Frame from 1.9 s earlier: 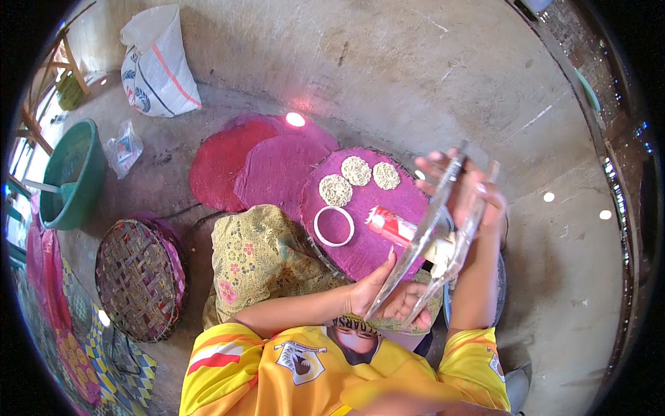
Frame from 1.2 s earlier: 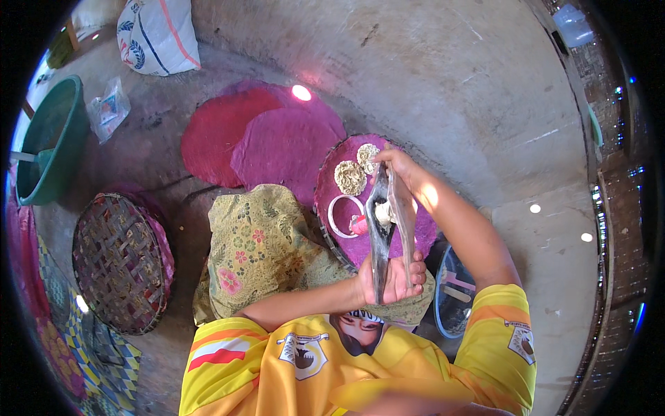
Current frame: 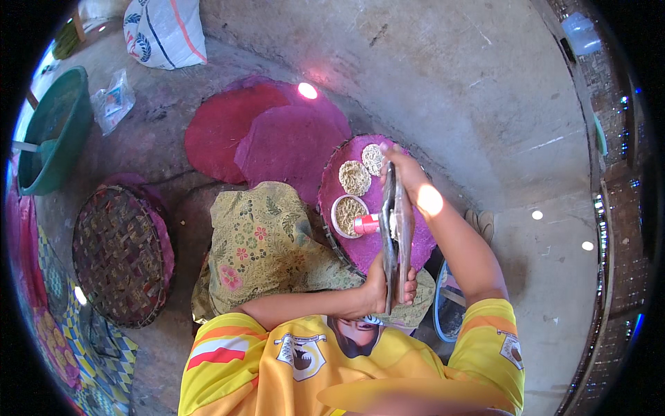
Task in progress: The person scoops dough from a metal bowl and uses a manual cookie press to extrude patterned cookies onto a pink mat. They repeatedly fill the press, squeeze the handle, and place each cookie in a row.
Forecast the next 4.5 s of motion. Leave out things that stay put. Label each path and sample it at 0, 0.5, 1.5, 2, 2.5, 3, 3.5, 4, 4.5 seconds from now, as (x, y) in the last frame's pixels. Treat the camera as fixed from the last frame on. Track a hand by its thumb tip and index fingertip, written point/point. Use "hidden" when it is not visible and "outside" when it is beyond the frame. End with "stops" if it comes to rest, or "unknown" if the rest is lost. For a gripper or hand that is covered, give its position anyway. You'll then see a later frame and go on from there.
metal press barrel with red tube and handles: (383, 224) (369, 205) (440, 247) (442, 257) (442, 265) (454, 287) (457, 289) (453, 275) (421, 168)
press plunger with white piston and handles: (402, 224) (389, 194) (455, 258) (457, 268) (453, 280) (463, 299) (464, 300) (455, 288) (438, 175)
white ring mold: (350, 216) (350, 216) (349, 215) (375, 221) (341, 185) stops
left hand: (389, 243)/(408, 275) (385, 231)/(391, 259) (421, 270)/(414, 313) (420, 273)/(411, 318) (420, 281)/(409, 322) (368, 275)/(366, 284) (328, 169)/(299, 162) (400, 225)/(403, 193) (419, 164)/(420, 157)
right hand: (386, 143)/(385, 161) (361, 209)/(361, 191) (338, 241)/(379, 195) (364, 248)/(393, 209) (381, 255)/(402, 225) (506, 284)/(491, 263) (500, 288)/(486, 270) (489, 258)/(476, 246) (426, 247)/(442, 218)

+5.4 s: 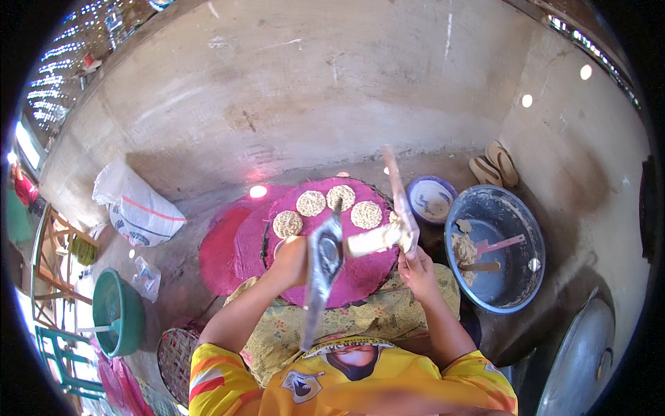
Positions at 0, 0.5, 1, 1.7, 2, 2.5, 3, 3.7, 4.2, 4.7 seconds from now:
metal press barrel with red tube and handles: (325, 255) (343, 209) hidden hidden hidden hidden (415, 241) (352, 237) (304, 255) (269, 238)
press plunger with white piston and handles: (391, 231) (396, 278) hidden hidden hidden hidden (454, 273) (342, 305) (300, 315) (269, 297)
wooden spatula stick: (481, 267) (481, 267) (482, 273) (472, 274) (473, 274) (502, 276) (499, 283) (476, 235) (386, 224) (327, 238)
left hand: (316, 259)/(319, 242) (367, 224)/(369, 208) unknown
right hand: (406, 252)/(397, 260) (413, 272)/(401, 285) (491, 271)/(491, 272) (471, 279)/(472, 279) (474, 278)/(473, 277) (510, 280)/(510, 281) (509, 285)/(510, 286) (501, 248)/(510, 240) (417, 207)/(421, 199) (383, 225)/(383, 216)

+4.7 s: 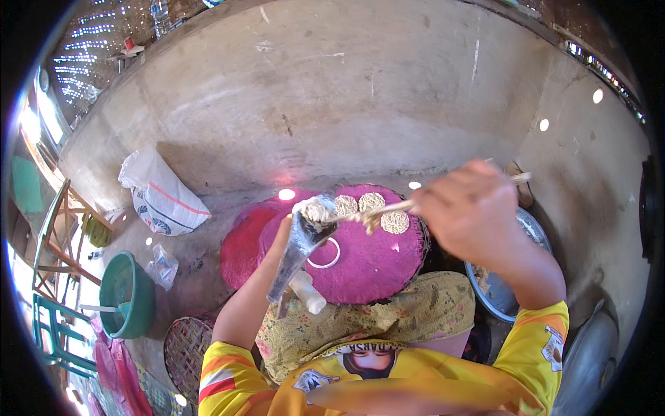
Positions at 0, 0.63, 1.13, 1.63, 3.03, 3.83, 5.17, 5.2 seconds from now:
metal press barrel with red tube and handles: (308, 231) (321, 229) (318, 228) (295, 203) (340, 243) (376, 241) (341, 233) (343, 233)
press plunger with white piston and handles: (301, 287) (319, 294) (317, 283) (322, 282) (398, 253) (404, 253) (352, 221) (355, 222)
wooden spatula stick: (395, 208) (402, 211) (387, 201) (450, 247) (506, 263) stops
left hand: (328, 225)/(329, 213) (336, 225)/(336, 207) (304, 197)/(326, 198) (323, 227)/(317, 204) (340, 254)/(336, 240) (373, 256)/(362, 240) (351, 239)/(359, 246) (354, 240)/(362, 248)
right hand: (427, 212)/(427, 205) (436, 221)/(436, 211) (413, 212)/(418, 205) (481, 246)/(479, 239) (411, 219)/(402, 220) (400, 200)/(384, 173) (308, 185)/(322, 190) (311, 187)/(327, 187)

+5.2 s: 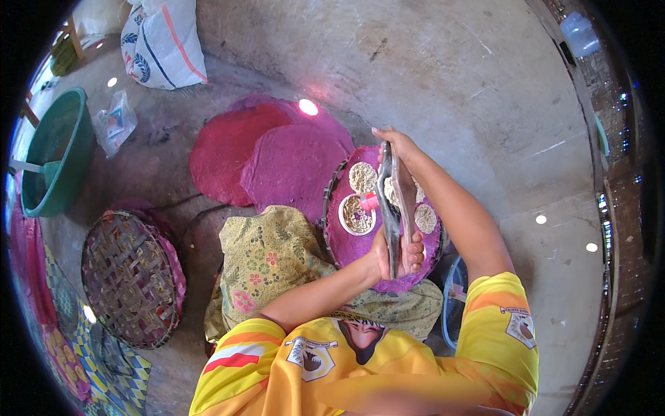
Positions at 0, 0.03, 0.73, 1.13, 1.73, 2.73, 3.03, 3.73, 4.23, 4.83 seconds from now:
metal press barrel with red tube and handles: (384, 203) (386, 204) (391, 216) (376, 203) (396, 213) (432, 242) (436, 249) (432, 282) (407, 223) (381, 260)
press plunger with white piston and handles: (405, 200) (406, 202) (410, 216) (395, 194) (419, 205) (450, 248) (453, 256) (443, 287) (436, 220) (428, 254)
white ring mold: (357, 214) (357, 214) (357, 214) (357, 214) (357, 214) (388, 206) stops
left hand: (398, 218)/(411, 236) (401, 221)/(413, 239) (403, 242)/(412, 268) (402, 239)/(397, 256) (407, 246)/(406, 281) (422, 271)/(414, 305) (423, 273)/(413, 307) (424, 271)/(432, 256) (415, 224)/(416, 195) (393, 267)/(396, 245)
right hand: (374, 128)/(377, 140) (375, 131)/(381, 140) (390, 139)/(387, 153) (401, 200)/(371, 197) (368, 244)/(369, 210) (376, 221)/(416, 193) (385, 222)/(409, 200) (482, 241)/(471, 236) (433, 275)/(440, 253) (436, 277)/(426, 277)

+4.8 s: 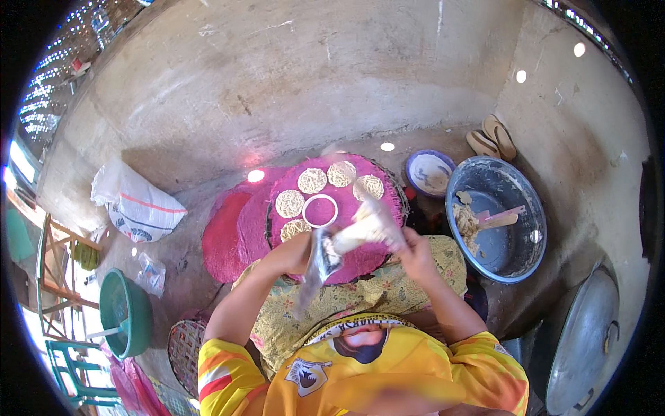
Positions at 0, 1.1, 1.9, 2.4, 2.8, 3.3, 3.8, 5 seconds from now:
metal press barrel with red tube and handles: (318, 260) (277, 215) (298, 208) (343, 241) (318, 216) (298, 198) (287, 191) (224, 224)
press plunger with white piston and handles: (372, 224) (335, 277) (305, 276) (303, 289) (294, 276) (287, 268) (289, 264) (260, 267)
wooden spatula stick: (499, 222) (500, 242) (482, 217) (418, 223) (380, 212) (339, 222) (356, 214) (411, 290)
left hand: (327, 260)/(333, 238) (308, 231)/(302, 213) (288, 185)/(315, 181) (359, 249)/(360, 217) (328, 219)/(321, 196) (301, 194)/(305, 180) (286, 173)/(297, 167) (247, 225)/(234, 201)
right hand: (393, 239)/(394, 243) (485, 237)/(489, 237) (496, 233)/(493, 222) (444, 222)/(447, 216) (405, 223)/(406, 217) (371, 231)/(365, 218) (390, 231)/(374, 210) (425, 291)/(425, 290)

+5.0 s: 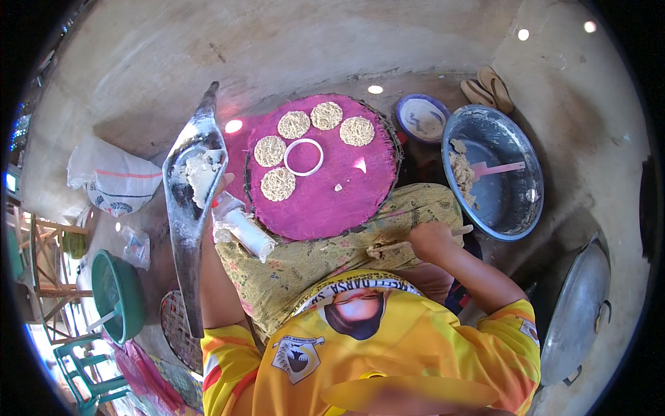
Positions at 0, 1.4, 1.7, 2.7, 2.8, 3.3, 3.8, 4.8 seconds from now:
metal press barrel with red tube and handles: (195, 182) (232, 191) (285, 179) (276, 132) (279, 128) (230, 110) (192, 93) (237, 168)
press plunger with white piston and handles: (239, 227) (262, 245) (261, 240) (263, 207) (266, 207) (254, 196) (292, 162) (344, 137)
wooden spatula stick: (405, 243) (373, 174) (364, 155) (333, 149) (337, 132) (348, 146) (349, 147) (360, 184)
left hand: (221, 180)/(205, 155) (222, 158)/(235, 143) (299, 173)/(290, 145) (286, 129)/(279, 115) (289, 129)/(281, 115) (254, 124)/(254, 102) (224, 86)/(224, 83) (260, 135)/(251, 134)
right hand: (420, 244)/(420, 243) (405, 184)/(403, 175) (405, 159)/(410, 149) (359, 153)/(369, 167) (361, 148)/(367, 157) (382, 161)/(379, 150) (373, 153)/(374, 146) (373, 199)/(375, 210)

